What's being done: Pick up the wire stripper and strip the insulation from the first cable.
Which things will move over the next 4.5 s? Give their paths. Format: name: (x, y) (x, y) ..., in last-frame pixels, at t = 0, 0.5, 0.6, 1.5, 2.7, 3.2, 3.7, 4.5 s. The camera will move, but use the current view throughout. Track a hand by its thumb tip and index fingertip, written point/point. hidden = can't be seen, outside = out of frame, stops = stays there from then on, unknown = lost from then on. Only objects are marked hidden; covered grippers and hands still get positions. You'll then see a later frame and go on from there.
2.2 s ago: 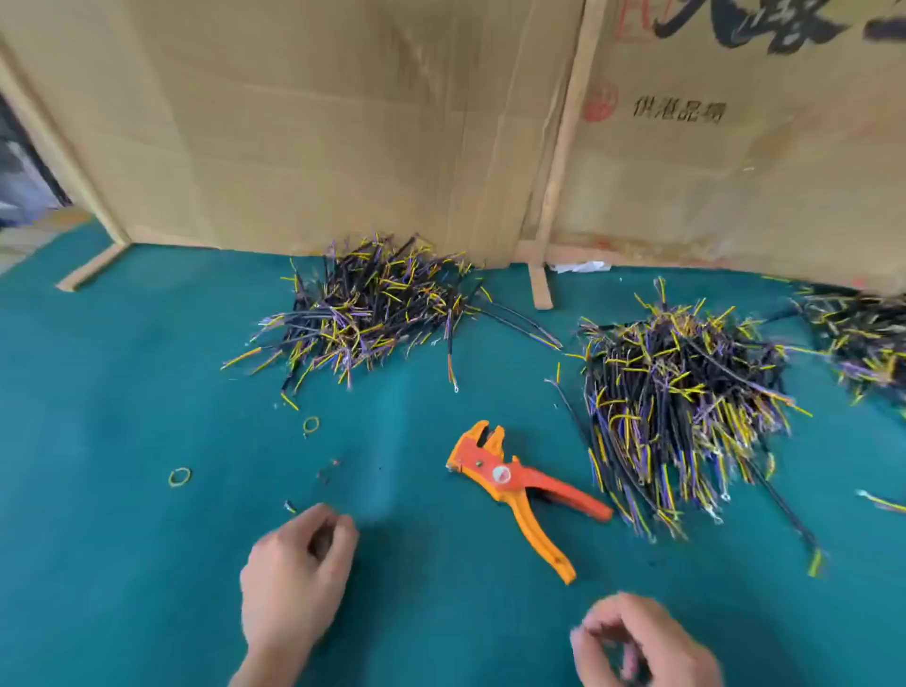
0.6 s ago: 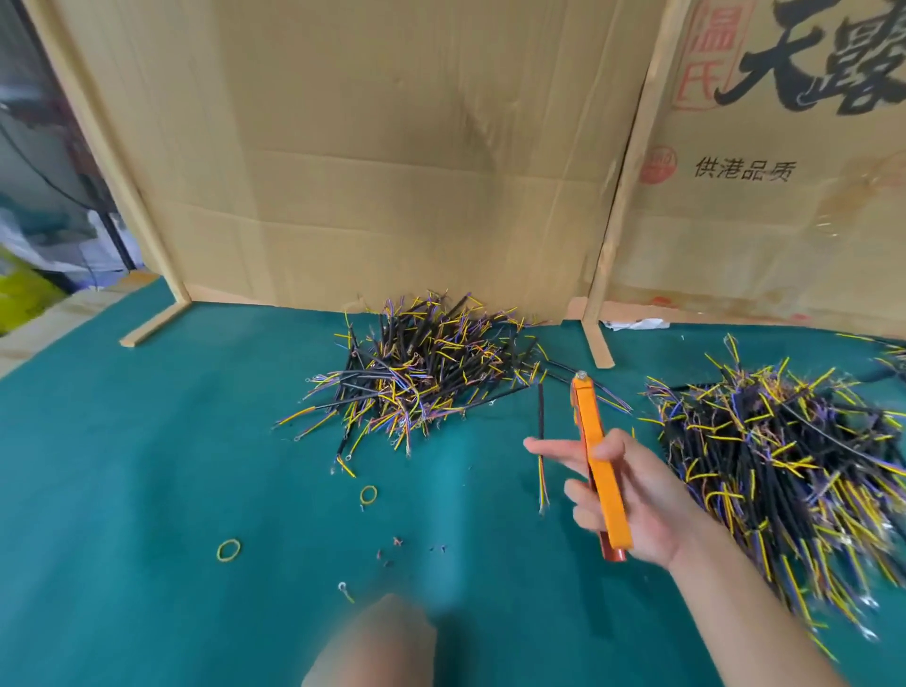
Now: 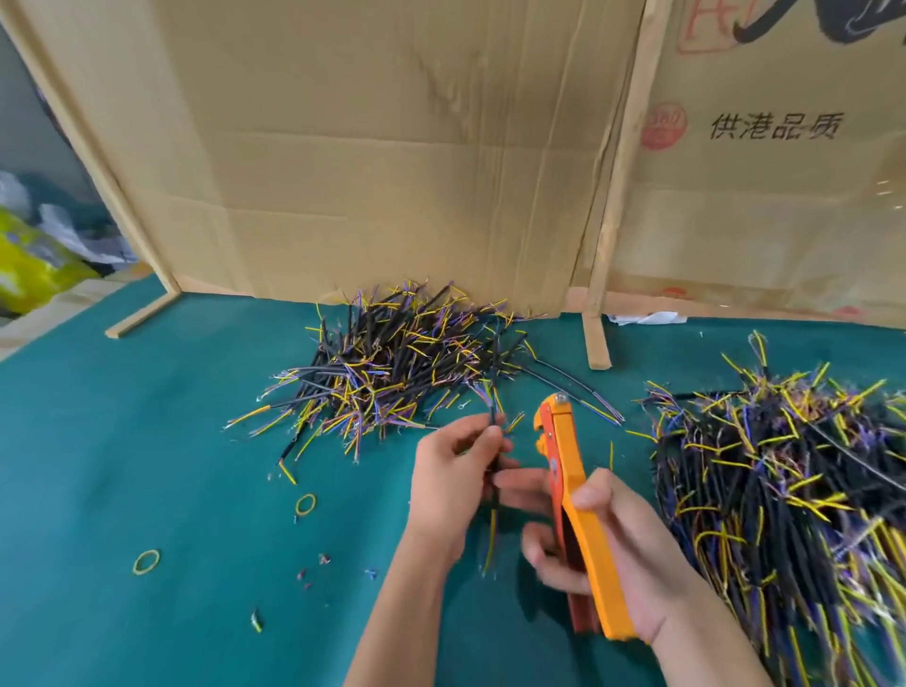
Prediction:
orange wire stripper: (572, 496) (600, 463) (604, 463) (582, 465) (586, 462) (571, 472) (683, 445) (633, 438)
short black cable with coloured wires: (494, 467) (486, 429) (485, 428) (460, 440) (477, 446) (484, 450) (561, 499) (629, 609)
short black cable with coloured wires: hidden hidden hidden (440, 431) (440, 431) (440, 431) (440, 431) (506, 449)
left hand: (494, 434)/(510, 426) (482, 436)/(499, 410) (484, 437)/(498, 416) (466, 423)/(473, 421) (491, 424)/(502, 425) (503, 430)/(512, 433) (558, 445)/(574, 415) (513, 444)/(520, 435)
right hand: (566, 505)/(497, 494) (590, 459)/(570, 459) (586, 463)/(566, 458) (563, 470)/(529, 453) (542, 483)/(536, 472) (522, 504)/(529, 500) (640, 422)/(631, 426) (606, 485)/(590, 440)

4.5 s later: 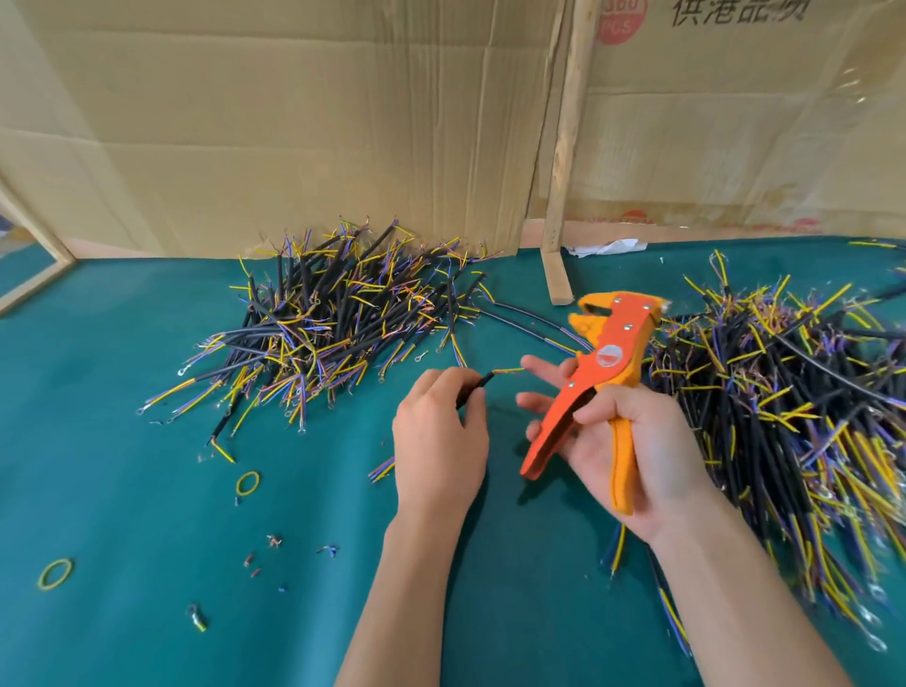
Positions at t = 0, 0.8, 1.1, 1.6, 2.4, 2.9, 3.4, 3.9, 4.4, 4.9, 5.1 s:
orange wire stripper: (604, 368) (559, 385) (557, 387) (546, 402) (557, 391) (541, 405) (540, 413) (632, 370) (564, 379) (615, 366) (601, 367)
short black cable with coloured wires: (464, 394) (475, 380) (465, 371) (435, 363) (452, 364) (445, 377) (439, 404) (526, 391) hidden hidden hidden
short black cable with coloured wires: hidden hidden hidden hidden hidden hidden hidden (453, 313) (453, 313) (453, 313) (509, 348)
left hand: (476, 391)/(483, 381) (480, 391)/(483, 373) (473, 368)/(486, 368) (452, 367)/(463, 361) (466, 370)/(474, 357) (462, 374)/(461, 362) (478, 386)/(452, 367) (525, 412)/(547, 386) (455, 396)/(453, 367) (485, 381)/(472, 368) (509, 428)/(507, 388)
right hand: (578, 422)/(559, 376) (543, 439)/(500, 382) (534, 433)/(496, 379) (509, 424)/(482, 414) (500, 393)/(516, 412) (499, 440)/(493, 431) (506, 466)/(489, 445) (577, 362)/(582, 374) (519, 405)/(519, 382) (575, 399)/(572, 368) (570, 416)/(550, 377)

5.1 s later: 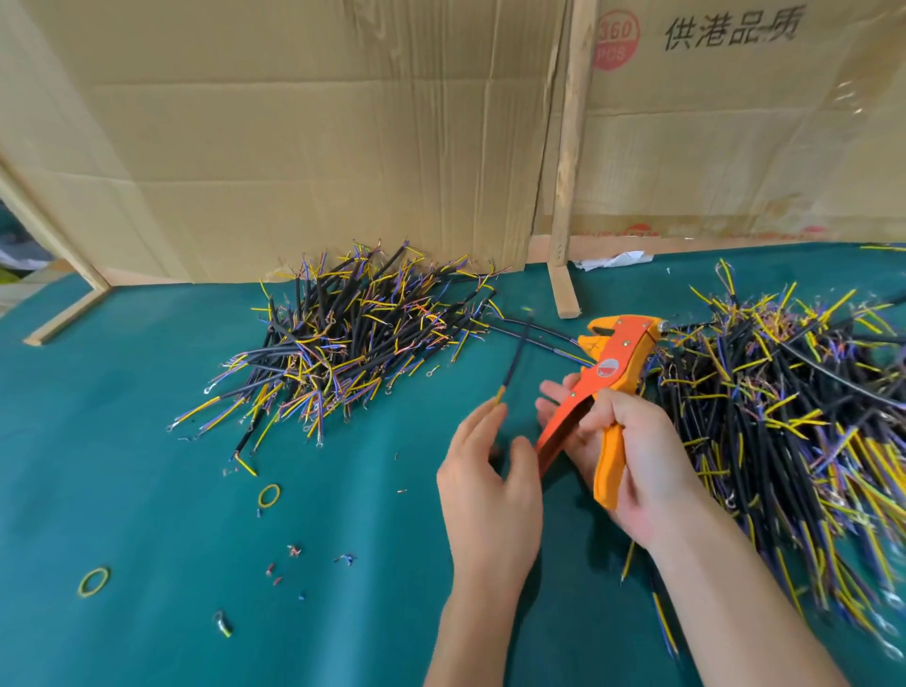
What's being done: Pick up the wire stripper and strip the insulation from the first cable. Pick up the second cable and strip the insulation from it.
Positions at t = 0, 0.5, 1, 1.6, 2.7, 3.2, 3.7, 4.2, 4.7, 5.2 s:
orange wire stripper: (606, 378) (645, 371) (629, 378) (582, 394) (608, 384) (587, 394) (581, 399) (553, 419) (566, 416) (569, 402)
short black cable with coloured wires: (515, 361) (580, 391) (524, 383) (496, 384) (494, 385) (476, 417) (462, 419) (443, 415) (448, 426) (442, 424)
left hand: (517, 439)/(514, 401) (532, 431)/(549, 470) (447, 404)/(436, 397) (437, 398)/(423, 411) (463, 403)/(449, 382) (483, 407)/(490, 401) (467, 404)/(478, 398) (447, 402)/(458, 391) (459, 409)/(475, 393) (455, 405)/(455, 386)
right hand: (577, 427)/(556, 389) (630, 422)/(572, 369) (621, 425)/(554, 373) (580, 451)/(512, 386) (595, 438)/(531, 377) (574, 447)/(511, 392) (567, 447)/(509, 396) (517, 423)/(488, 416) (513, 434)/(499, 444) (540, 430)/(517, 415)

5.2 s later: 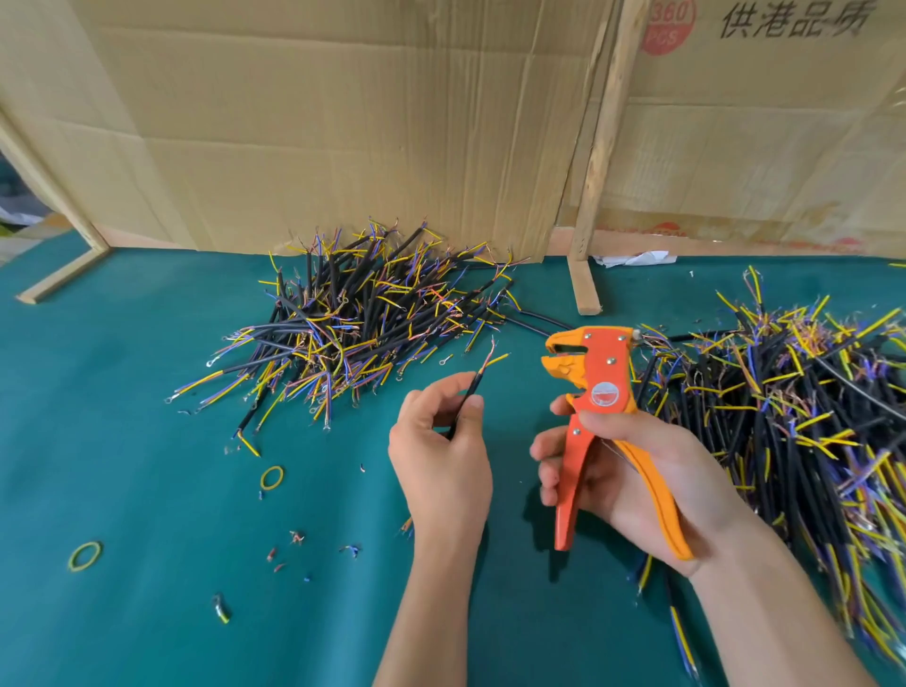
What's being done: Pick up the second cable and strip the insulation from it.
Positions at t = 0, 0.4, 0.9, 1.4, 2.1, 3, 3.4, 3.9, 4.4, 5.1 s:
orange wire stripper: (602, 405) (583, 421) (568, 420) (582, 411) (655, 389) (627, 391) (622, 394) (602, 415) stops
short black cable with coloured wires: (457, 416) (446, 419) (453, 422) (459, 424) (539, 392) hidden hidden hidden hidden hidden
short black cable with coloured wires: hidden hidden hidden hidden hidden (390, 341) (458, 336) (478, 403) stops
left hand: (472, 398)/(476, 378) (462, 399)/(462, 379) (475, 408)/(483, 386) (480, 404)/(486, 383) (507, 416)/(519, 402) (384, 349)/(388, 339) (468, 333)/(474, 324) (493, 383)/(503, 368) (499, 383)/(511, 366) (498, 385)/(512, 367)
right hand: (573, 433)/(542, 414) (557, 433)/(510, 407) (532, 445)/(497, 429) (535, 419)/(506, 425) (603, 391)/(602, 384) (587, 419)/(592, 386) (600, 407)/(573, 380) (574, 454)/(540, 413) (559, 465)/(535, 432) (556, 453)/(537, 433)

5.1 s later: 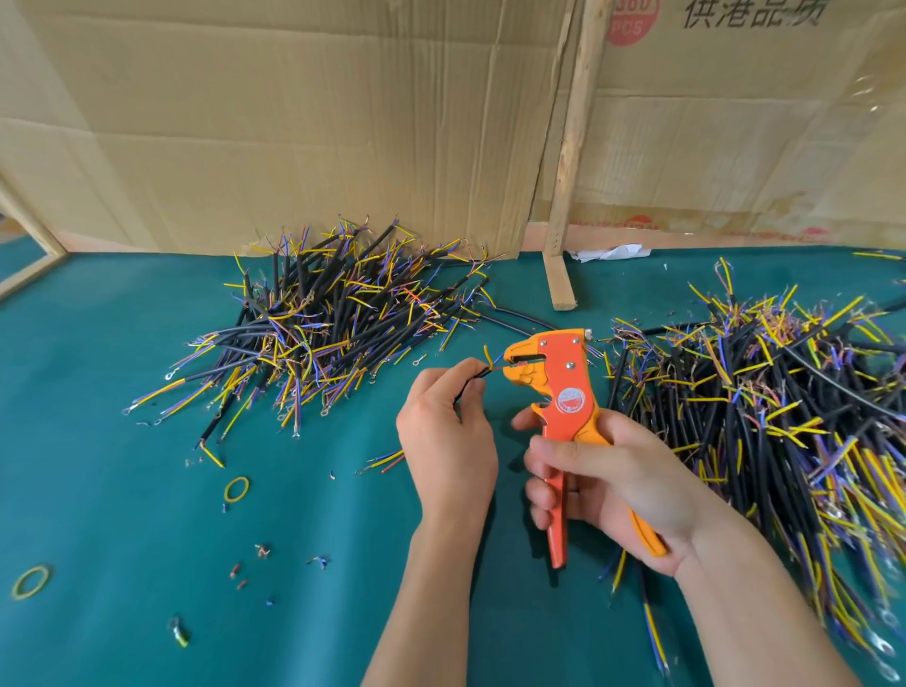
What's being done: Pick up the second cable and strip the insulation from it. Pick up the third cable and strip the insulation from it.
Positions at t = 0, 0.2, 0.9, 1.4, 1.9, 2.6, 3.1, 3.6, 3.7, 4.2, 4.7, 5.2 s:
orange wire stripper: (569, 412) (573, 407) (584, 398) (583, 402) (580, 404) (684, 375) (619, 380) (626, 379) (622, 380) (585, 388) (570, 400) (551, 404)
short black cable with coloured wires: (457, 405) (454, 406) (462, 395) (475, 376) (477, 375) (541, 412) hidden hidden hidden hidden hidden hidden
short black cable with coloured wires: hidden hidden hidden hidden hidden hidden hidden (462, 332) (456, 344) (509, 417) (491, 424) (491, 422)
left hand: (471, 384)/(484, 366) (470, 380)/(483, 365) (468, 377)/(488, 367) (466, 377)/(486, 366) (465, 376)/(485, 363) (497, 405)/(515, 399) (460, 379)/(466, 341) (420, 363)/(426, 339) (414, 382)/(414, 358) (513, 508)/(537, 486) (503, 490)/(492, 480) (485, 480)/(491, 479)
right hand: (526, 453)/(509, 433) (520, 421)/(509, 425) (545, 438)/(514, 411) (561, 469)/(511, 417) (536, 442)/(517, 425) (624, 374)/(621, 359) (571, 401)/(561, 376) (578, 399)/(577, 381) (574, 400)/(568, 381) (557, 427)/(517, 402) (544, 446)/(507, 419) (536, 449)/(484, 422)

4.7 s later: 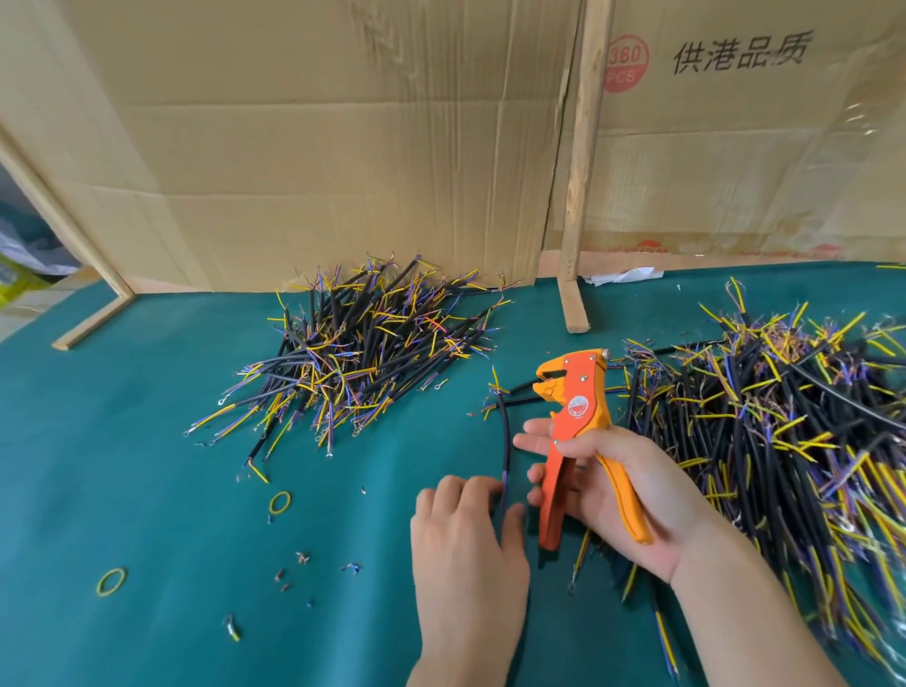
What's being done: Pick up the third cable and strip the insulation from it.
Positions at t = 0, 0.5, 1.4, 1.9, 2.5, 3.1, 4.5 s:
orange wire stripper: (576, 418) (558, 422) (596, 407) (610, 399) (558, 439) (599, 404) (599, 413)
short black cable with coloured wires: (507, 442) (504, 439) (494, 415) (470, 392) (437, 421) (483, 428) (453, 416)
left hand: (519, 504)/(509, 494) (501, 493)/(506, 492) (508, 381)/(518, 378) (470, 376)/(481, 373) (383, 370)/(385, 364) (455, 405)/(422, 344) (471, 383)/(474, 370)
right hand: (551, 460)/(520, 437) (545, 463)/(498, 439) (600, 442)/(519, 415) (604, 437)/(538, 400) (536, 474)/(494, 454) (575, 424)/(526, 398) (562, 437)/(519, 407)

